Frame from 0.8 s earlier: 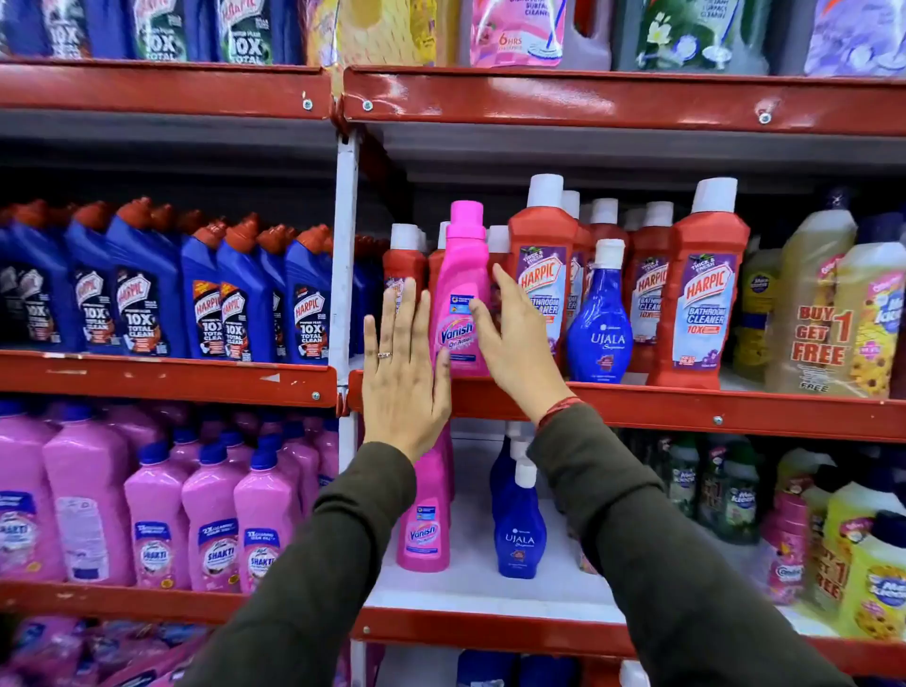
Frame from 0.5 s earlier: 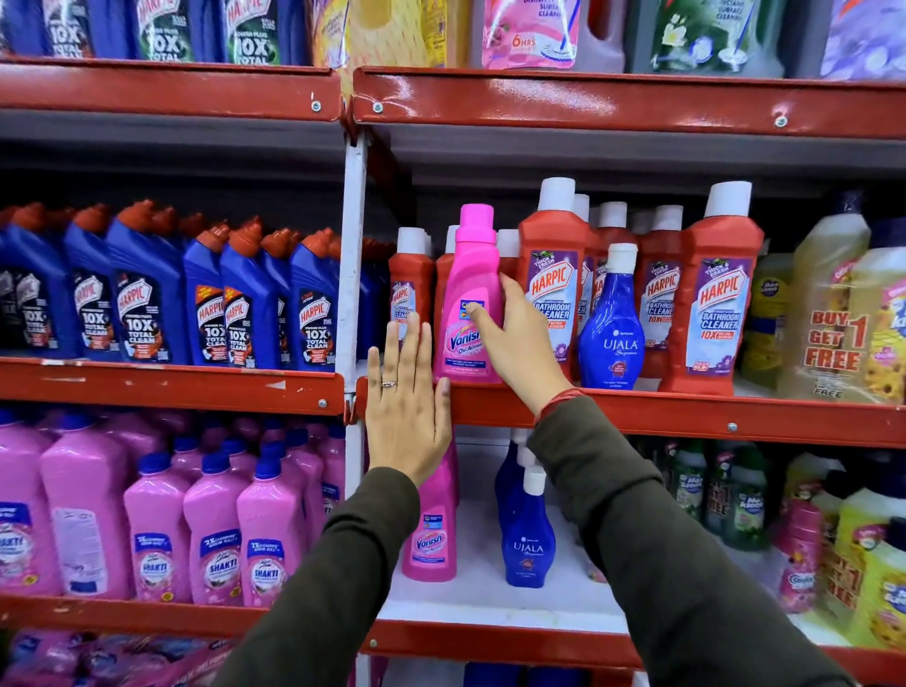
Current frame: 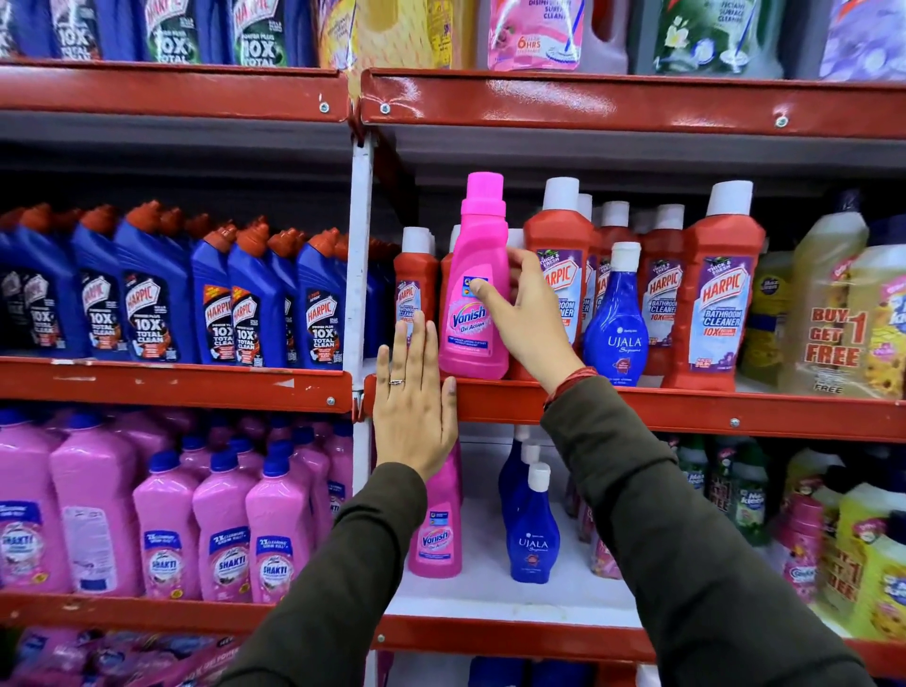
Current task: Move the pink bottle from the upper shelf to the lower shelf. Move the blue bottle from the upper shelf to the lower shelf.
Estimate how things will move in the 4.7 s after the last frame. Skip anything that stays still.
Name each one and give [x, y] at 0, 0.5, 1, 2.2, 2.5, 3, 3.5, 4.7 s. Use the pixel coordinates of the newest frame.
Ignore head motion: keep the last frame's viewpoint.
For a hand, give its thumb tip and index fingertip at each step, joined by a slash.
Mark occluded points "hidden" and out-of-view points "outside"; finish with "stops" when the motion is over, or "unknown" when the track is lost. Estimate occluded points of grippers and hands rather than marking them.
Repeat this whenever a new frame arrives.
pink Vanish bottle: [477, 282] [491, 294] [502, 484] [432, 520] [448, 522] stops
blue Ujala bottle: [617, 323] [617, 323] [617, 323] [617, 323] [617, 323] [617, 323] [623, 318] [580, 519]
left hand: [444, 373]/[422, 324] [427, 383]/[406, 326] [438, 515]/[419, 460] [423, 574]/[398, 525] [458, 546]/[428, 492] [533, 412]/[514, 356] [539, 400]/[521, 346] [527, 562]/[509, 503]
right hand: [475, 283]/[501, 254] [493, 295]/[508, 272] [498, 493]/[512, 452] [442, 534]/[454, 499] [514, 490]/[517, 477] [606, 350]/[638, 311] [629, 332]/[628, 304] [588, 533]/[591, 492]

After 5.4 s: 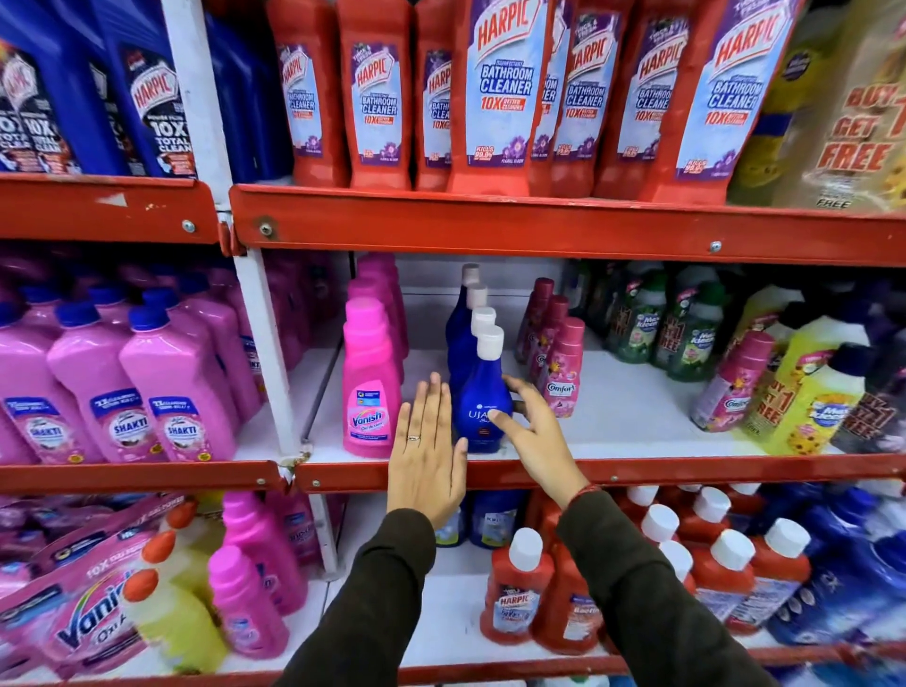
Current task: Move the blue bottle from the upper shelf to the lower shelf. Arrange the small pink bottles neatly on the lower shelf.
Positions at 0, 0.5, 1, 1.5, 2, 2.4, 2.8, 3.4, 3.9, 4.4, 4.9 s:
small pink Comfort bottle: [732, 382] [732, 382] [732, 382] [742, 387] [647, 397] [595, 405] [585, 406] [586, 399] stops
left hand: [456, 437]/[437, 385] [452, 436]/[431, 387] [439, 442]/[421, 393] [452, 440]/[433, 391] [458, 437]/[439, 388] [455, 438]/[437, 388] [452, 439]/[435, 389] [553, 400]/[552, 396] [562, 404]/[551, 384] [464, 411]/[463, 392] [459, 405]/[456, 386]
right hand: [493, 411]/[498, 374] [486, 416]/[495, 374] [674, 373]/[733, 349] [723, 382]/[751, 364] [620, 371]/[646, 354] [567, 384]/[600, 361] [559, 386]/[593, 365] [618, 396]/[570, 406] [630, 405]/[609, 396] [533, 416]/[510, 404] [541, 411]/[530, 393]

